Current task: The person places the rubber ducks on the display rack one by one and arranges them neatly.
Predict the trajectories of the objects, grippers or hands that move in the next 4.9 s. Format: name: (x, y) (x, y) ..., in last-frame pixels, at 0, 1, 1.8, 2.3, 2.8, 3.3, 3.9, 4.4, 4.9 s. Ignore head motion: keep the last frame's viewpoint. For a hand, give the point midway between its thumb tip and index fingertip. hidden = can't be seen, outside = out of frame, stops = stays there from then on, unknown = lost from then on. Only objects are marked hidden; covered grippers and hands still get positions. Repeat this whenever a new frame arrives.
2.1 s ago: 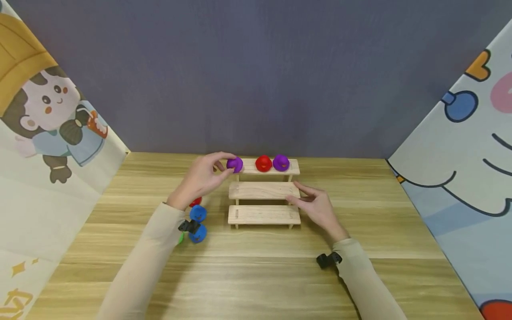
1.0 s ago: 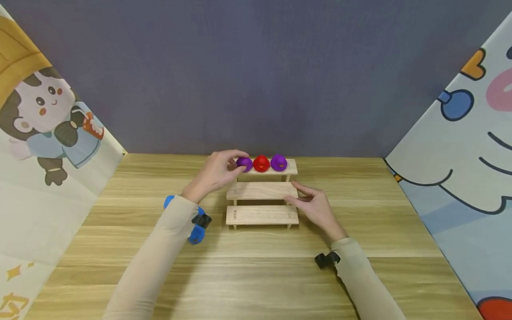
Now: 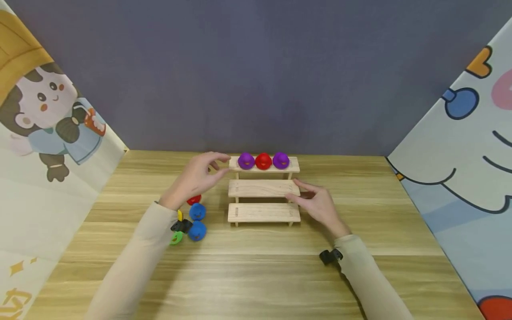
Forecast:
green rubber duck: (177, 237) (177, 237) (177, 237) (175, 233) (174, 233) (173, 232) (175, 222) (187, 213) (201, 204)
left hand: (230, 165) (192, 185) (179, 218) (175, 238) (175, 239) (173, 236) (172, 229) (184, 220) (201, 211)

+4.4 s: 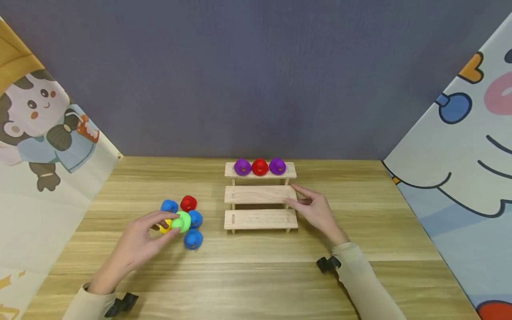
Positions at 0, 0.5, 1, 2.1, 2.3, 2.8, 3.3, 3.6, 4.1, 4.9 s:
green rubber duck: (182, 222) (197, 213) (212, 208) (236, 197) (240, 196) (252, 192) (265, 191) (272, 190) (275, 191) (277, 192)
left hand: (179, 228) (196, 218) (210, 211) (237, 201) (241, 199) (254, 194) (269, 191) (277, 189) (280, 188) (284, 190)

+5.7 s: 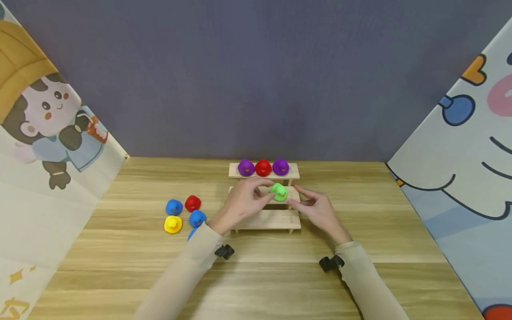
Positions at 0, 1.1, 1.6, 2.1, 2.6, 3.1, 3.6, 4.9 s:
yellow rubber duck: (173, 224) (173, 224) (173, 224) (173, 224) (173, 224) (174, 223) (174, 222) (193, 207)
left hand: (277, 191) (213, 199) (193, 206) (180, 213) (176, 218) (175, 226) (174, 225) (193, 209)

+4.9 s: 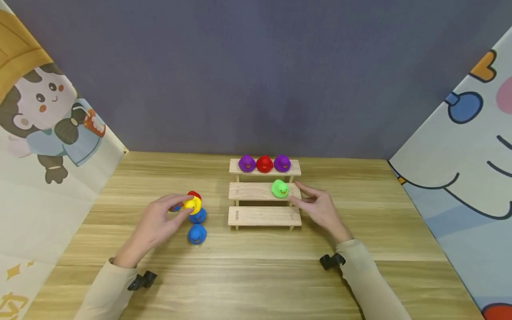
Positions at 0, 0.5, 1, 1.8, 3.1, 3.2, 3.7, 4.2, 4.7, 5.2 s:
yellow rubber duck: (192, 204) (207, 200) (219, 196) (239, 191) (261, 190) stops
left hand: (193, 206) (207, 201) (221, 197) (240, 193) (264, 189) (266, 189) (271, 188) (272, 188) (271, 187) (261, 187)

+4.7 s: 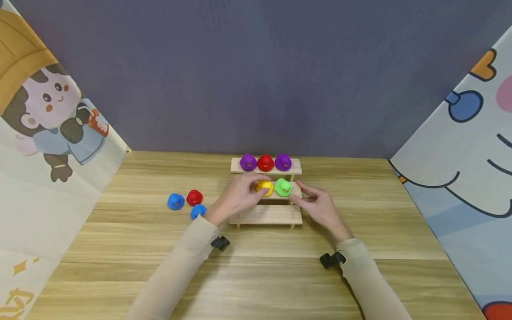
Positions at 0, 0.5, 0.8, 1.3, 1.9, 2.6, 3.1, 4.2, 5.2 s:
left hand: (271, 186) (262, 186) (252, 187) (235, 187) (217, 188) (183, 193) (176, 196) (176, 200) (180, 195)

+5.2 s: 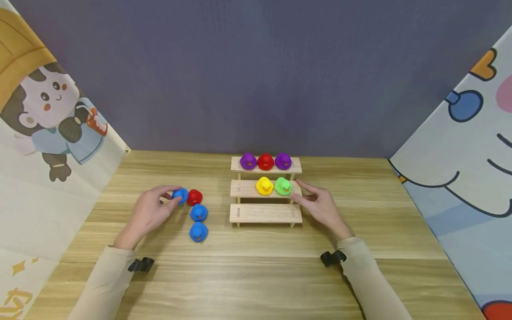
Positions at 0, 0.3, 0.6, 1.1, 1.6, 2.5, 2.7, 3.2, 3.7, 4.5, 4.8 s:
blue rubber duck: (181, 196) (184, 195) (189, 193) (198, 191) (206, 189) (229, 185) (234, 184) (244, 186) (247, 186) stops
left hand: (180, 195) (184, 192) (190, 191) (199, 191) (208, 190) (232, 184) (237, 184) (247, 186) (252, 184) (253, 183) (244, 183)

